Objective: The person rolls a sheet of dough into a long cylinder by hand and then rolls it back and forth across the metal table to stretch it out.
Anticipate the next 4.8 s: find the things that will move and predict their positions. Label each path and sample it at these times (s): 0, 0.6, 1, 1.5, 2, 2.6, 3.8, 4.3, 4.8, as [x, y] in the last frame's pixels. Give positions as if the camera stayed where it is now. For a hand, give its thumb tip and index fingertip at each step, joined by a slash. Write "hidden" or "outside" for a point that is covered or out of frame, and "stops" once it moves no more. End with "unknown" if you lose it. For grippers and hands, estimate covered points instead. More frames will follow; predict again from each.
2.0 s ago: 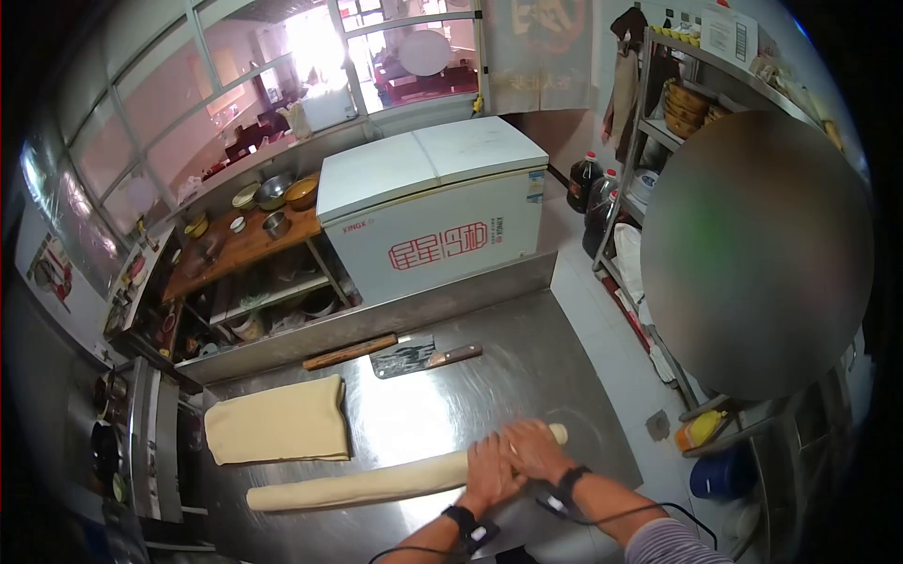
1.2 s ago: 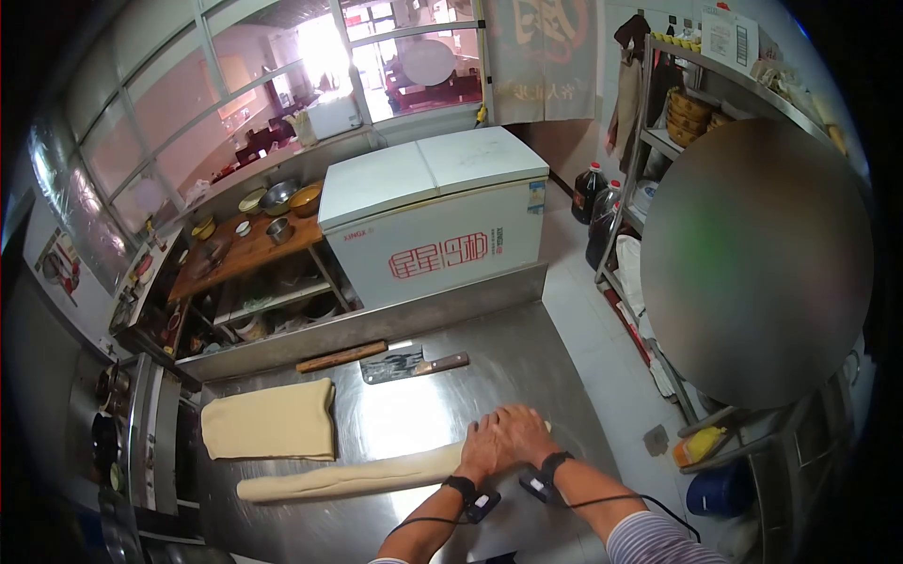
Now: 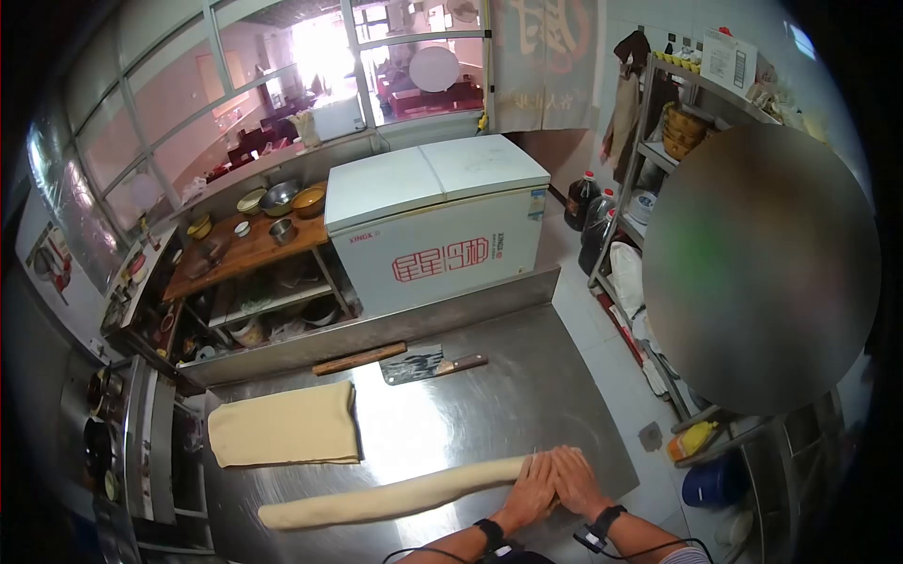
long rolled dough cylinder: [423, 492] [427, 477] [444, 509] [433, 493] [431, 507] [401, 512] [403, 504] [382, 524] [380, 496]
left hand: [555, 497]/[559, 458] [531, 439]/[515, 418] [553, 508]/[543, 473] [543, 480]/[530, 450] [415, 526]/[403, 496] [320, 537]/[311, 522] [352, 514]/[341, 499] [356, 559]/[331, 524] [342, 519]/[329, 475]
right hand: [551, 480]/[555, 454] [516, 420]/[518, 412] [542, 498]/[543, 472] [531, 459]/[531, 437] [538, 505]/[539, 472] [506, 502]/[501, 474] [324, 503]/[341, 497] [323, 542]/[331, 520] [320, 482]/[329, 472]

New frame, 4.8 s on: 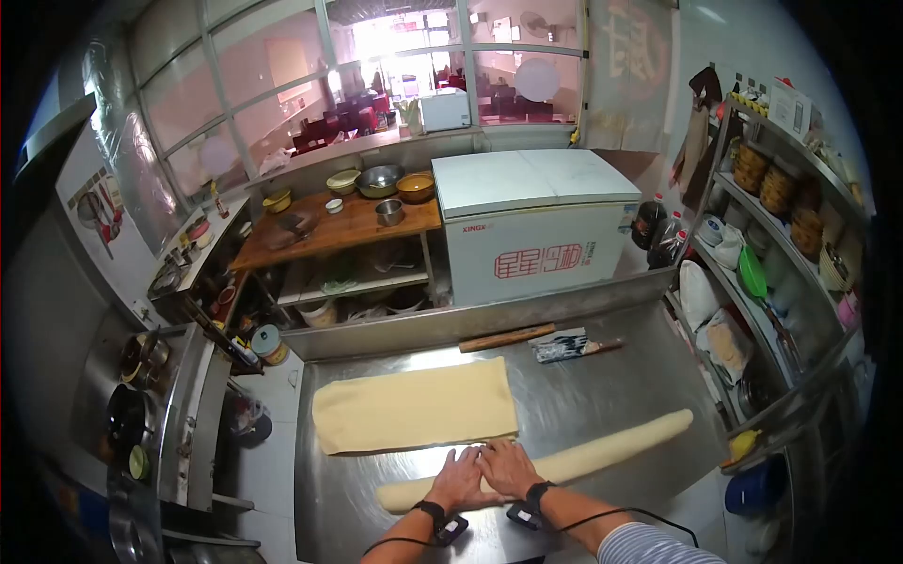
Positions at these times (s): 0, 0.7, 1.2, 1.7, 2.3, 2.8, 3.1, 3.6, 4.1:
long rolled dough cylinder: [547, 470] [539, 478] [543, 496] [529, 471] [528, 492] [518, 477] [522, 498] [512, 472] [511, 498]
left hand: [505, 500]/[486, 455] [488, 514]/[459, 478] outside/[456, 527] [466, 495]/[441, 471] [459, 525]/[434, 496] [450, 515]/[422, 478] [451, 555]/[418, 515] [435, 496]/[413, 463] [418, 526]/[395, 494]
right hand: [479, 463]/[483, 452] [461, 478]/[464, 471] [460, 547]/[459, 516] [443, 463]/[448, 459] [429, 512]/[430, 489] [423, 493]/[428, 477] [420, 539]/[420, 508] [403, 465]/[412, 460] [388, 522]/[392, 494]

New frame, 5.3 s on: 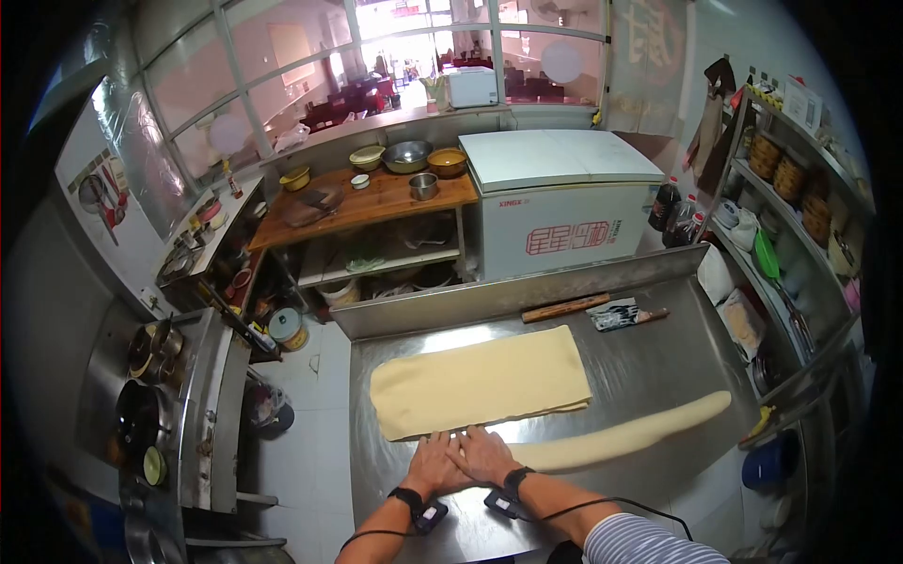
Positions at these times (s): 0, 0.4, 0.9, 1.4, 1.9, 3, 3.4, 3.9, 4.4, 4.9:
long rolled dough cylinder: [578, 451] [579, 457] [591, 447] [613, 421] [630, 440] [628, 408] [637, 438] [624, 411] [645, 397] [654, 426]
left hand: [476, 469]/[458, 444] [479, 538]/[465, 496] [480, 491]/[468, 456] [601, 410]/[583, 417] [641, 444]/[625, 429] [629, 384]/[615, 387] [669, 450]/[656, 423] [663, 400]/[647, 385] [675, 386]/[655, 364] [697, 438]/[684, 409]
right hand: [448, 453]/[461, 444] [456, 533]/[465, 492] [534, 476]/[543, 448] [615, 403]/[616, 398] [645, 459]/[639, 432] [629, 377]/[624, 362] [670, 453]/[667, 419] [654, 394]/[650, 371] [660, 371]/[654, 355] [697, 425]/[692, 399]

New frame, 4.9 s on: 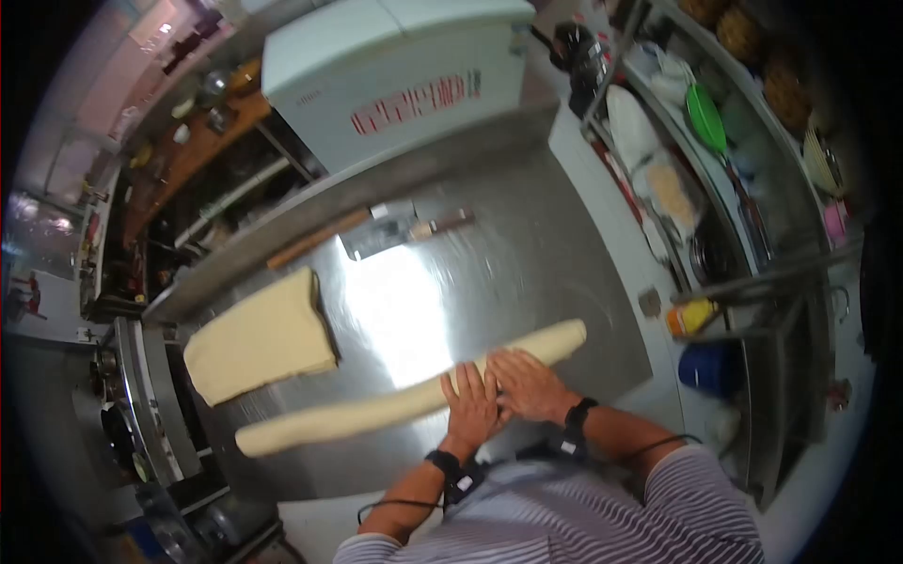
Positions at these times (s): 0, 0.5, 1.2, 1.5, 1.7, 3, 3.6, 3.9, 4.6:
long rolled dough cylinder: [420, 399] [402, 375] [383, 375] [397, 407] [385, 388] [414, 384] [414, 416] [417, 433] [416, 427]
left hand: [510, 411]/[486, 370] [527, 369]/[497, 322] [551, 348]/[520, 299] [558, 369]/[542, 328] [545, 298]/[518, 271] [571, 417]/[554, 372] [498, 351]/[476, 359] [541, 410]/[511, 378] [563, 416]/[531, 368]
right hand: [496, 403]/[491, 364] [494, 342]/[494, 310] [520, 320]/[517, 290] [540, 346]/[538, 316] [520, 272]/[510, 252] [559, 410]/[555, 362] [499, 336]/[496, 312] [529, 406]/[518, 367] [533, 401]/[528, 361]

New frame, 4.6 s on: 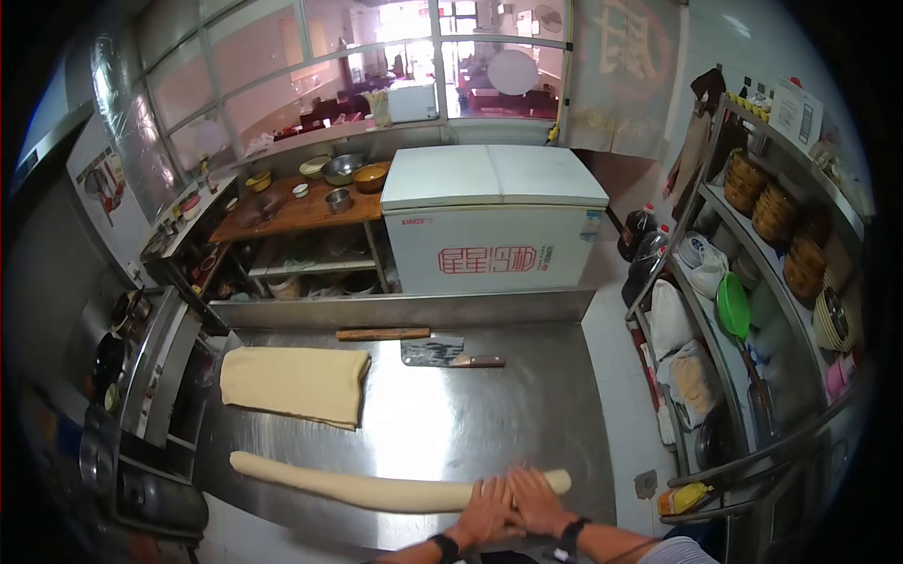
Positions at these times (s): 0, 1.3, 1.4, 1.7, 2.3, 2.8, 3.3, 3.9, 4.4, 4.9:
long rolled dough cylinder: [398, 495] [370, 492] [368, 486] [354, 491] [362, 478] [364, 481] [338, 497] [336, 494] [333, 466] [327, 474]
left hand: [523, 529]/[509, 483] [353, 493]/[344, 481] [353, 482]/[349, 477] [348, 499]/[343, 476] [323, 470]/[319, 450] [321, 477]/[316, 448] [298, 521]/[288, 481] [288, 524]/[275, 486] [278, 447]/[272, 437] [265, 460]/[264, 455]
right hand: [501, 509]/[508, 478] [344, 495]/[356, 477] [350, 480]/[360, 473] [341, 499]/[353, 475] [312, 469]/[326, 448] [301, 468]/[320, 445] [290, 504]/[299, 477] [277, 505]/[280, 478] [276, 451]/[283, 437] [262, 454]/[268, 443]

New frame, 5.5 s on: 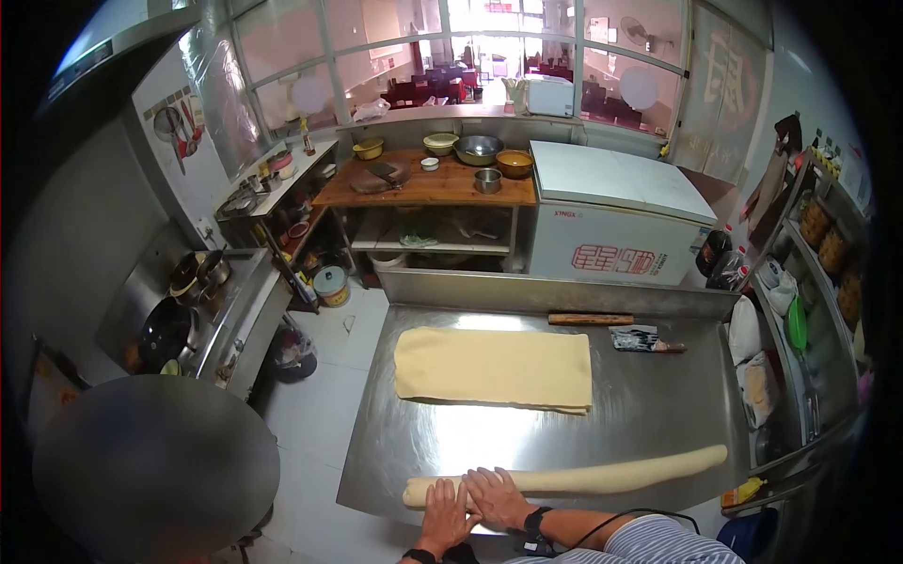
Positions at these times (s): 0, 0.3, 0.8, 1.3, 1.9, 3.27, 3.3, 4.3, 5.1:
long rolled dough cylinder: [571, 481] [567, 455] [563, 479] [545, 458] [549, 453] [566, 478] [569, 475] [609, 450] [608, 439]
left hand: [479, 516]/[460, 486] [466, 449]/[453, 439] [467, 503]/[438, 471] [446, 468]/[437, 449] [442, 420]/[429, 427] [461, 499]/[453, 469] [473, 499]/[466, 469] [613, 435]/[600, 442] [630, 419]/[615, 424]
right hand: [466, 506]/[464, 476] [462, 443]/[468, 436] [446, 493]/[444, 467] [438, 462]/[442, 444] [436, 426]/[442, 425] [504, 500]/[512, 473] [526, 496]/[536, 470] [619, 445]/[618, 424] [633, 413]/[633, 400]

